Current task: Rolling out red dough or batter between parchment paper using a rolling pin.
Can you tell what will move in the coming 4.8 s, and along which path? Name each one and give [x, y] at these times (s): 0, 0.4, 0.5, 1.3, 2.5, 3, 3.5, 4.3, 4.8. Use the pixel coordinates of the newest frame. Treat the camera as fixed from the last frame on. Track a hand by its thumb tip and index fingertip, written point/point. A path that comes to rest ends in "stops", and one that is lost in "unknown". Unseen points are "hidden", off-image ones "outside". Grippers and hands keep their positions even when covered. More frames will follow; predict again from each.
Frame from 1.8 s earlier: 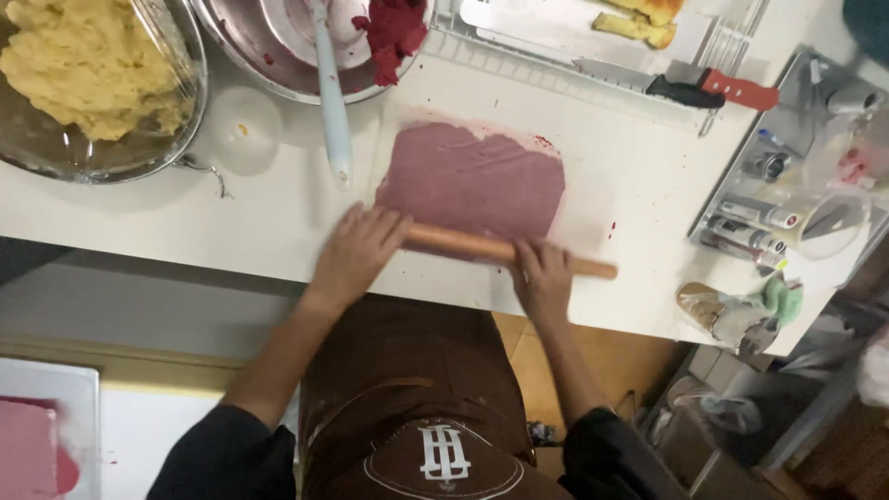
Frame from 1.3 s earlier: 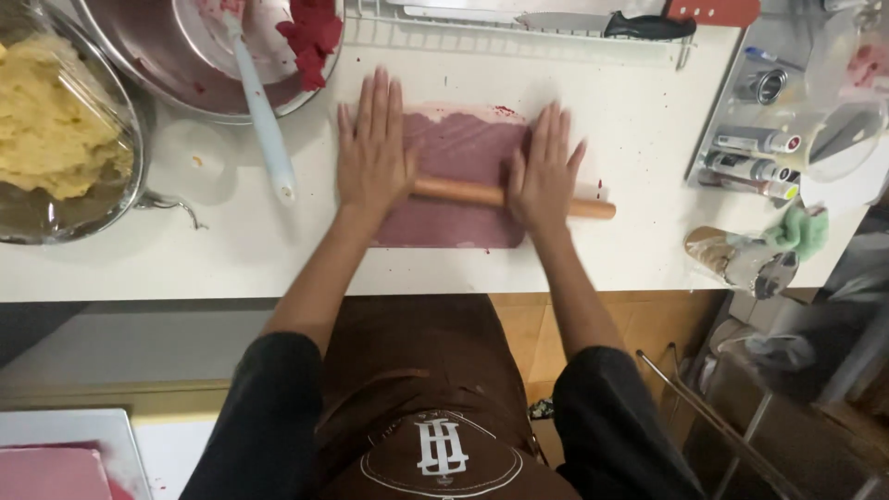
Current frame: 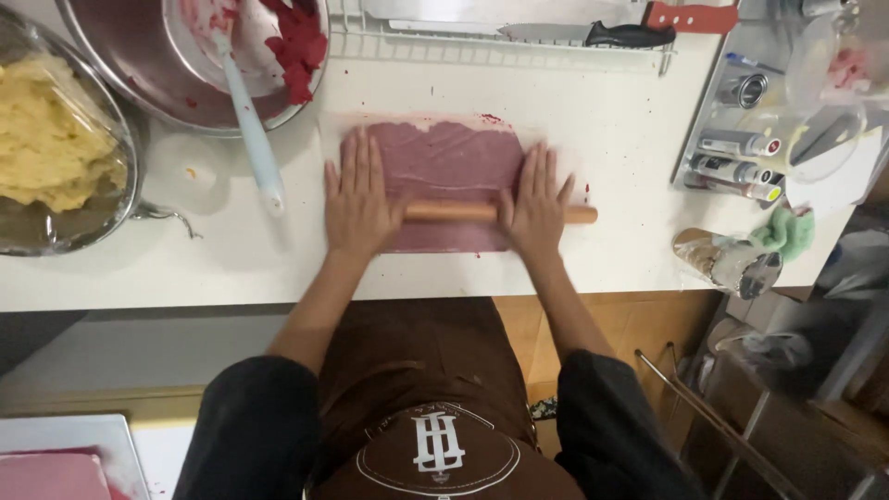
wooden rolling pin: [463, 211] [467, 197] [464, 193] [471, 119] [426, 161] [436, 133] [463, 143] [572, 179] [615, 185]
left hand: [414, 190]/[374, 140] [410, 201]/[378, 155] [411, 183]/[376, 135] [407, 86]/[372, 30] [354, 98]/[322, 56] [375, 104]/[339, 46] [387, 281]/[374, 242] [341, 257]/[351, 236] [324, 258]/[325, 255]
right hand: [500, 187]/[530, 148] [503, 200]/[533, 166] [507, 187]/[536, 151] [518, 93]/[546, 46] [487, 103]/[505, 58] [458, 128]/[480, 73] [471, 163]/[487, 131] [568, 198]/[591, 190] [606, 199]/[626, 200]

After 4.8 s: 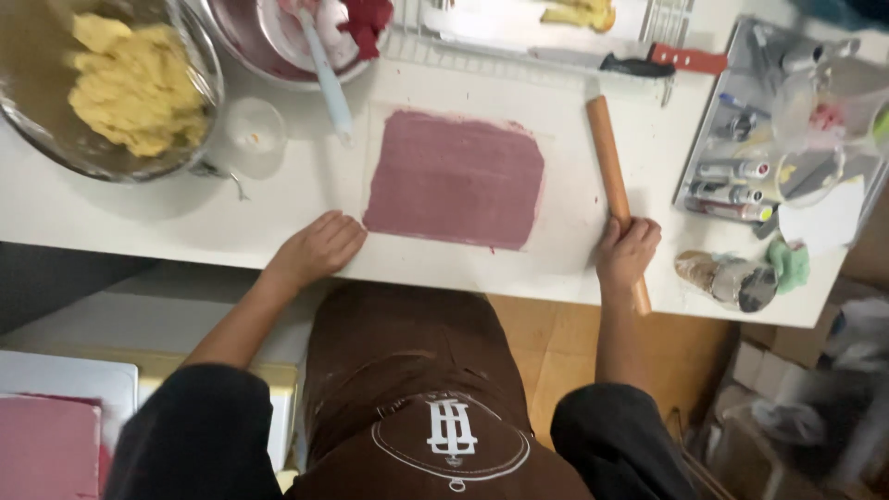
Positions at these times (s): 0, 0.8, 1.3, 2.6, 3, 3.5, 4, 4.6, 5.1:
wooden rolling pin: [618, 204] [666, 171] stops
red dough sheet in parchment paper: [454, 179] [454, 179] [450, 160] [346, 222] [206, 385] outside [69, 399] [17, 408] [79, 365]
left hand: [360, 231]/[361, 229] [371, 68]/[354, 55] [341, 1]/outside [299, 297]/[318, 304] outside outside [88, 488]/[39, 484] [80, 453]/[31, 440] [275, 383]/[262, 373]
right hand: [611, 216]/[628, 219] [550, 241]/[555, 231] [529, 233]/[527, 239] [283, 226]/[278, 214] [84, 442]/[66, 428] outside [214, 396]/[215, 390] [348, 385]/[348, 378] [487, 364]/[484, 367]

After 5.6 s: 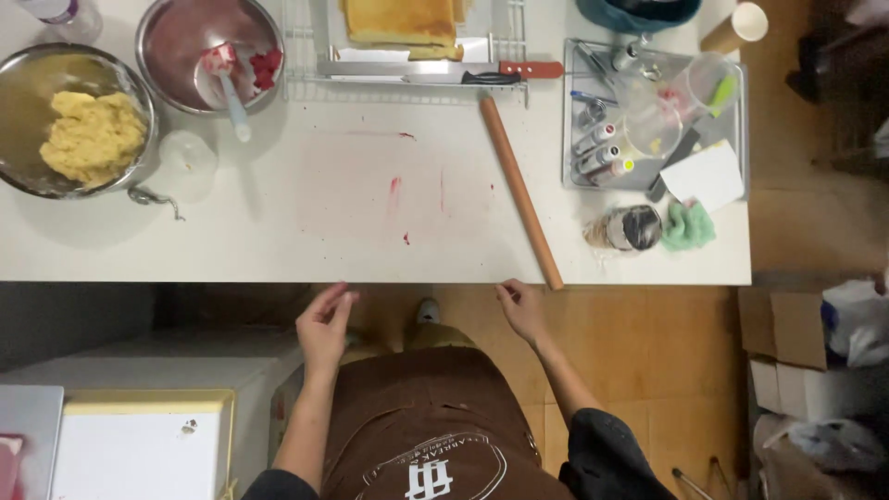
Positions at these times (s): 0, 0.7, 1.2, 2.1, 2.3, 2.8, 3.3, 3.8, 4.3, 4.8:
steel mixing bowl with red dough: [210, 53] [210, 53] [212, 71] [257, 100] [311, 127] [334, 121] [351, 116] [317, 80] [313, 83] [298, 73]
light blue spatula: [231, 94] [231, 94] [231, 94] [282, 129] [318, 158] [385, 138] [364, 144] [333, 176] [380, 166] [366, 195]
lump of red dough: [264, 68] [264, 68] [264, 68] [301, 128] [341, 164] [320, 161] [312, 161] [307, 138] [315, 132] [312, 112]
left hand: [351, 299]/[346, 285] [211, 149]/[214, 149] [198, 124]/[208, 128] [209, 123]/[228, 130] [250, 148]/[261, 150] [254, 109]/[260, 141] [274, 78]/[265, 115] [226, 48]/[232, 94] [217, 51]/[227, 93] [220, 65]/[237, 99]
right hand: [498, 289]/[495, 289] [423, 266]/[423, 269] [420, 277]/[421, 276] [422, 261]/[419, 260] [391, 216]/[386, 219] [408, 187]/[413, 162] [404, 158]/[398, 141] [367, 220]/[365, 199] [400, 216]/[399, 192] [380, 243]/[382, 224]

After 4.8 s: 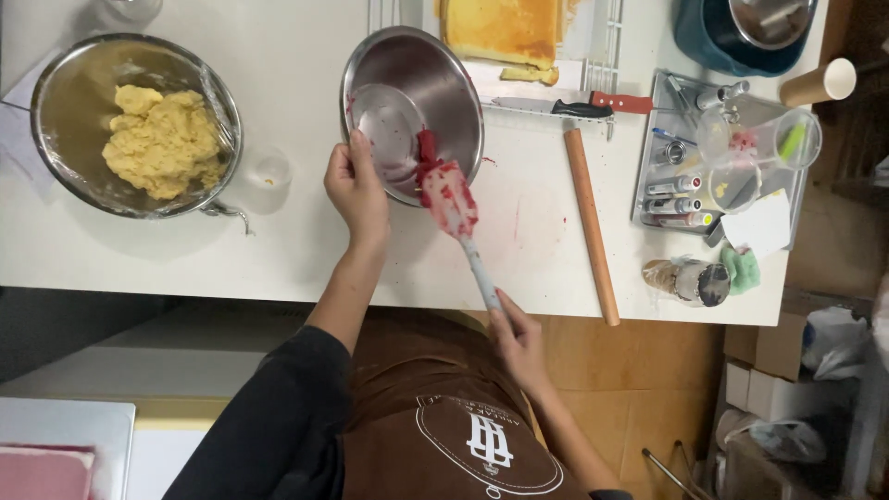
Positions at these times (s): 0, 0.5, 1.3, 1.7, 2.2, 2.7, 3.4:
steel mixing bowl with red dough: [411, 117] [463, 166] [471, 145] [443, 171] [439, 175] [441, 177] [435, 171]
light blue spatula: [468, 250] [521, 198] [475, 242] [492, 231] [515, 206] [488, 239] [450, 258]
lump of red dough: [428, 167] [427, 210] [442, 192] [448, 185] [437, 174] [432, 190] [420, 194]
left hand: [354, 133]/[368, 170] [422, 167]/[395, 204] [455, 188]/[415, 222] [378, 156]/[379, 201] [382, 159]/[382, 202] [411, 155]/[390, 199] [392, 176]/[381, 222]
right hand: [490, 312]/[489, 288] [570, 246]/[562, 223] [495, 279]/[490, 261] [522, 279]/[513, 261] [541, 274]/[545, 249] [543, 282]/[522, 263] [486, 308]/[476, 285]

